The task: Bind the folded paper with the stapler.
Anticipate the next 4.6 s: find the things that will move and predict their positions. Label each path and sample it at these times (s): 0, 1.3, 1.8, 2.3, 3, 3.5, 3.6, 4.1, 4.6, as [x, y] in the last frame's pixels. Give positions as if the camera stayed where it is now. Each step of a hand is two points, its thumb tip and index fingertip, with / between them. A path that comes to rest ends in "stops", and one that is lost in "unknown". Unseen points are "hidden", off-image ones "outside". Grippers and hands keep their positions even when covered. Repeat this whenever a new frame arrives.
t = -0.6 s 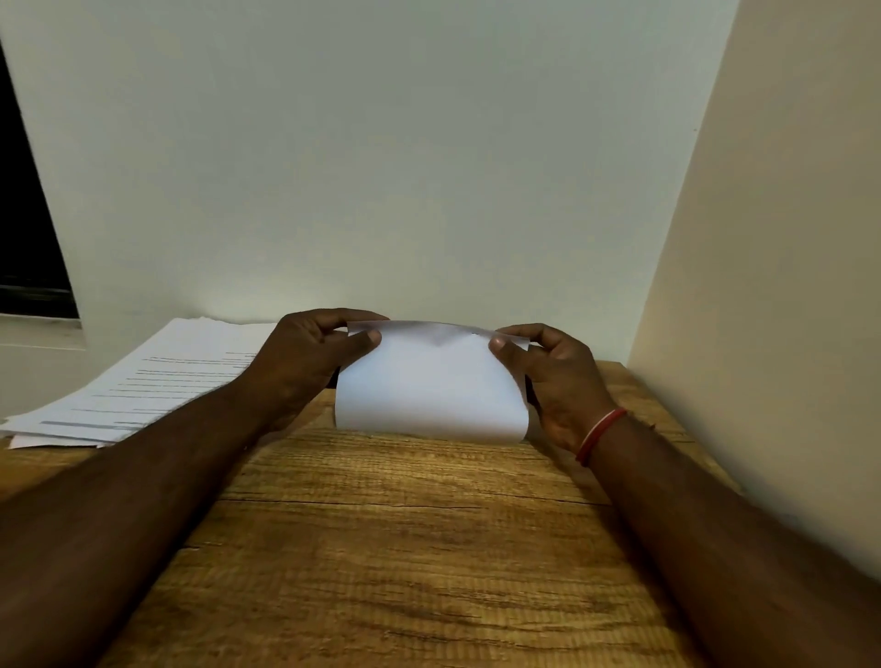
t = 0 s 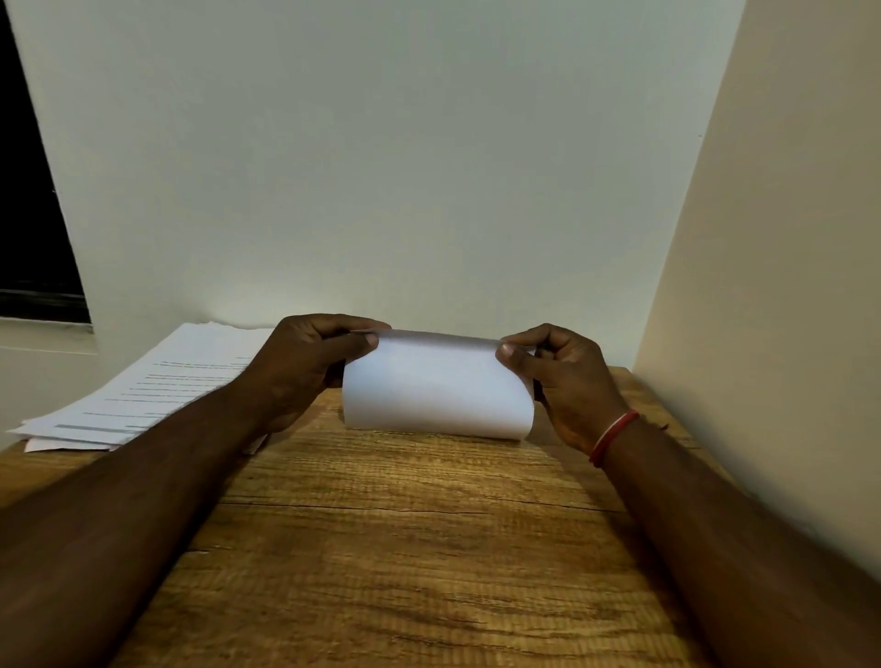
folded white paper sheet: [438, 386] [453, 349] [479, 343] [506, 337] [422, 404] [406, 470] [407, 476] [395, 450] [395, 450]
left hand: [371, 339]/[381, 328] [352, 279]/[379, 268] unknown
right hand: [501, 356]/[508, 349] [578, 303]/[518, 315] unknown

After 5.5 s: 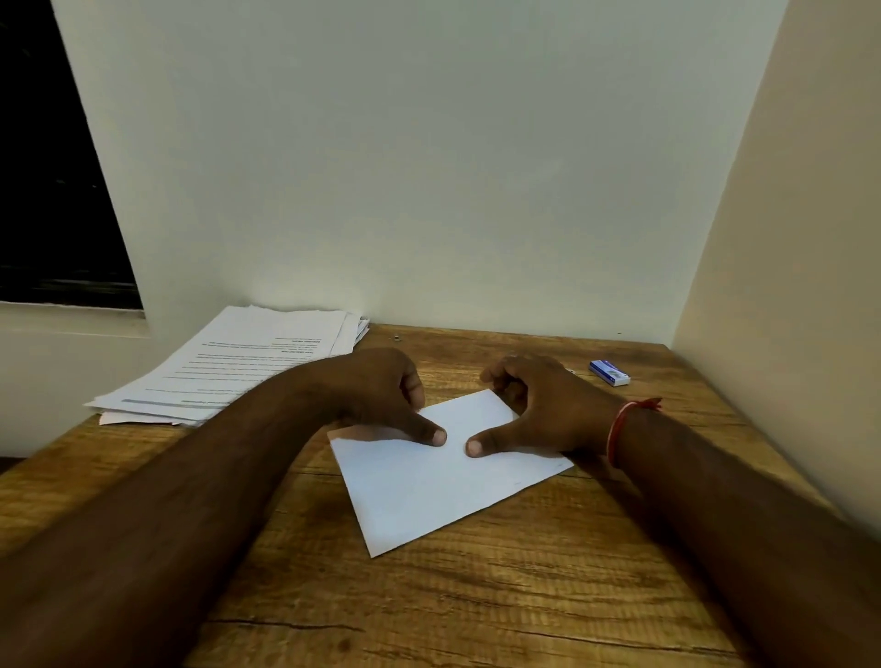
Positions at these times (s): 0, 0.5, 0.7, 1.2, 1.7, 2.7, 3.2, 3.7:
folded white paper sheet: [438, 466] [438, 472] [439, 445] [286, 343] [272, 354] stops
small white and blue stapler: [529, 372] [529, 372] [529, 372] [529, 372] [529, 372] [487, 407] [504, 425] [504, 425]
small blue staple box: [608, 372] [608, 372] [608, 372] [608, 372] [608, 372] [533, 435] [539, 442] [539, 430]
left hand: [444, 430]/[418, 408] [442, 434]/[412, 417] [442, 410]/[420, 405] [238, 332]/[235, 332] [229, 351]/[206, 334] [498, 406]/[479, 380] unknown
right hand: [467, 445]/[481, 383] [466, 436]/[479, 382] [463, 412]/[477, 371] [482, 367]/[494, 344] [487, 376]/[500, 344] [502, 340]/[511, 373] [501, 327]/[500, 372] [569, 319]/[529, 345]

